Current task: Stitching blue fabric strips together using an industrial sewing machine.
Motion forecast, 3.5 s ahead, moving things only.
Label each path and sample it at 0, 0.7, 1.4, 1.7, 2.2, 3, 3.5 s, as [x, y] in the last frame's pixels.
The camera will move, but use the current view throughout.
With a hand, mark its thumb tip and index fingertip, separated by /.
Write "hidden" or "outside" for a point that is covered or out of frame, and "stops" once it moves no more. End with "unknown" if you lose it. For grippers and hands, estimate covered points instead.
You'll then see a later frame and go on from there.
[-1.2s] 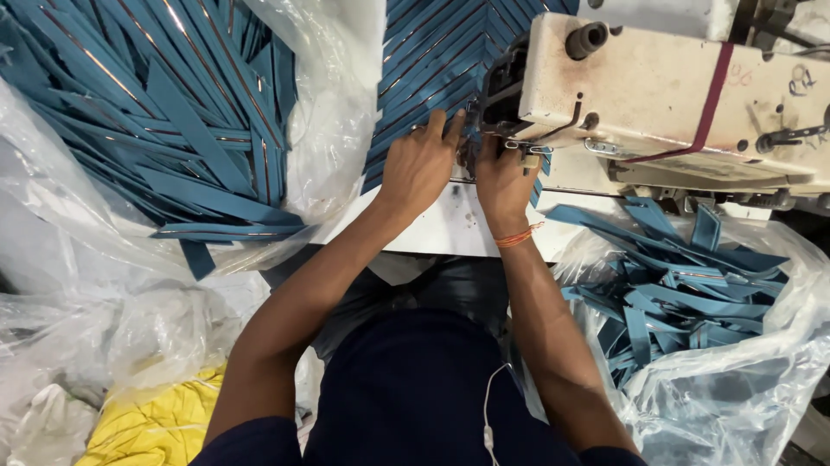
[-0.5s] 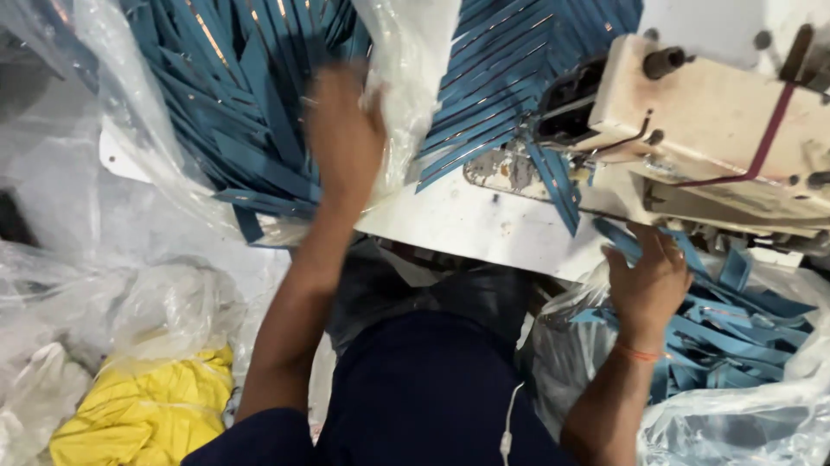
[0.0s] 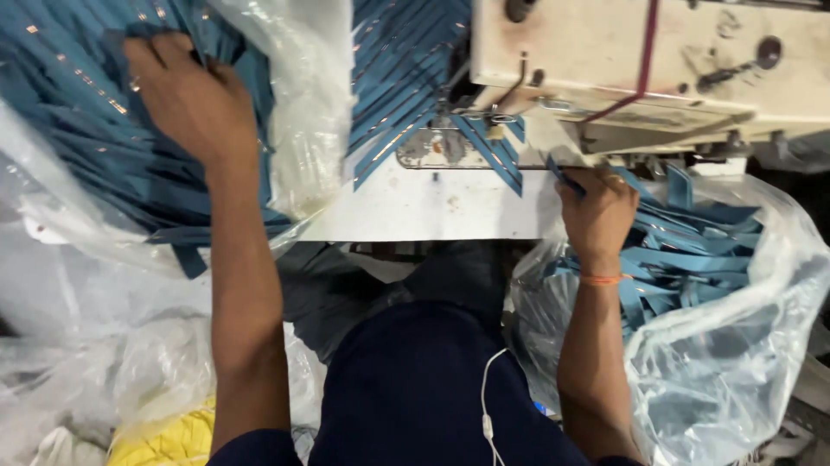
stitched chevron panel of blue strips: [409, 71] [411, 58] [413, 55] [412, 55] [409, 54] [409, 71] [411, 63]
blue fabric strip with metallic trim: [197, 57] [389, 152] [382, 157] [380, 154] [379, 149] [392, 147] hidden
blue fabric strip: [568, 181] [478, 140] [482, 141] [483, 135] [485, 132] hidden hidden
blue fabric strip with metallic trim: hidden hidden hidden hidden hidden [287, 168] [370, 165]
blue fabric strip: hidden [557, 178] [557, 178] [557, 178] [557, 178] [533, 164] [481, 144]
left hand: [219, 66]/[191, 47] [419, 148]/[431, 119] [420, 147]/[432, 114] [423, 138]/[429, 106] [426, 128]/[431, 93] [275, 181]/[269, 178] [408, 161]/[427, 127]
right hand: [561, 193]/[572, 178] [476, 151]/[474, 135] [469, 136]/[471, 129] [469, 129]/[471, 125] [472, 126]/[473, 126] [531, 176]/[531, 165] [467, 148]/[473, 143]

